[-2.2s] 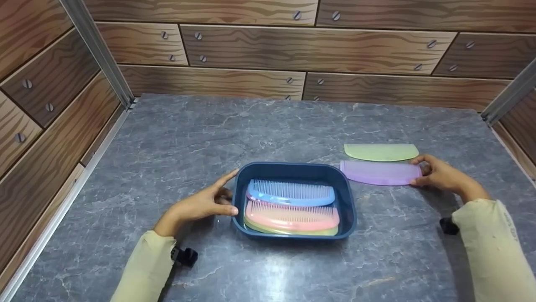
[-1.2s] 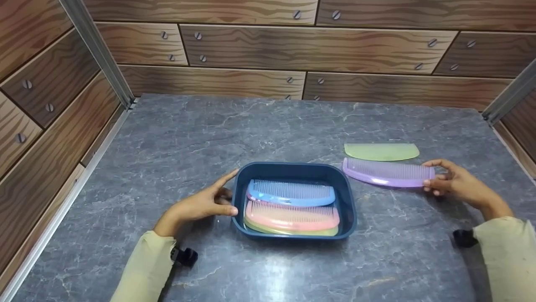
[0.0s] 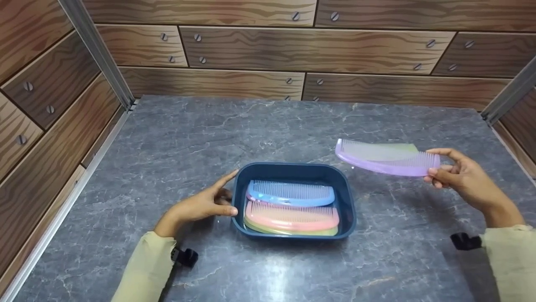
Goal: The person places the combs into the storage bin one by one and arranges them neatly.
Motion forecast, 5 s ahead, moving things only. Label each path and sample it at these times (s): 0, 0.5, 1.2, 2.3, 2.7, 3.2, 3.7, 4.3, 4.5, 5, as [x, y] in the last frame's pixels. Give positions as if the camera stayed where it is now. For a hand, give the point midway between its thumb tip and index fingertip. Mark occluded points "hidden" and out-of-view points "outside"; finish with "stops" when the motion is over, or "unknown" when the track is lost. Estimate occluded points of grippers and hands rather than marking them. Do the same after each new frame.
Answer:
purple plastic comb: [388, 160] [371, 164] [342, 173] [301, 188] [296, 187] [293, 185] [290, 191] stops
right hand: [430, 167] [417, 168] [387, 174] [344, 182] [338, 183] [337, 182] [341, 178] [352, 172] [359, 168] [383, 157]

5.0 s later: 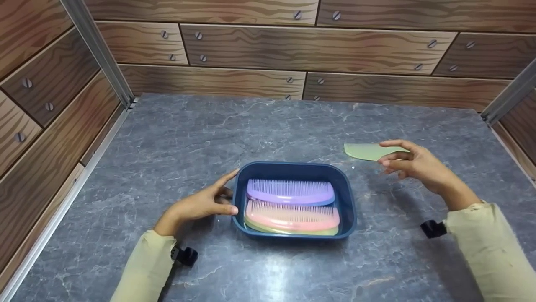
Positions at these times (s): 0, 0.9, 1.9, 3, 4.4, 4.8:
right hand: [384, 157] [408, 148] [415, 154] [411, 152] [412, 156] [415, 156]

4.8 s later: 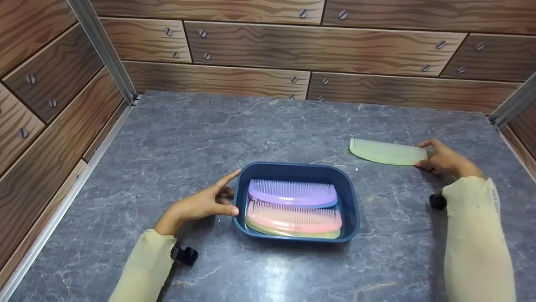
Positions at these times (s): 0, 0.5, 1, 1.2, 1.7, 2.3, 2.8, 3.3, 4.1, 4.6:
light green plastic comb: [389, 153] [389, 151] [390, 147] [391, 142] [388, 137] [366, 139] [337, 161] [312, 179] [297, 186] [296, 185]
right hand: [420, 159] [420, 162] [424, 155] [426, 152] [426, 147] [409, 149] [381, 163] [356, 177] [337, 183] [337, 182]

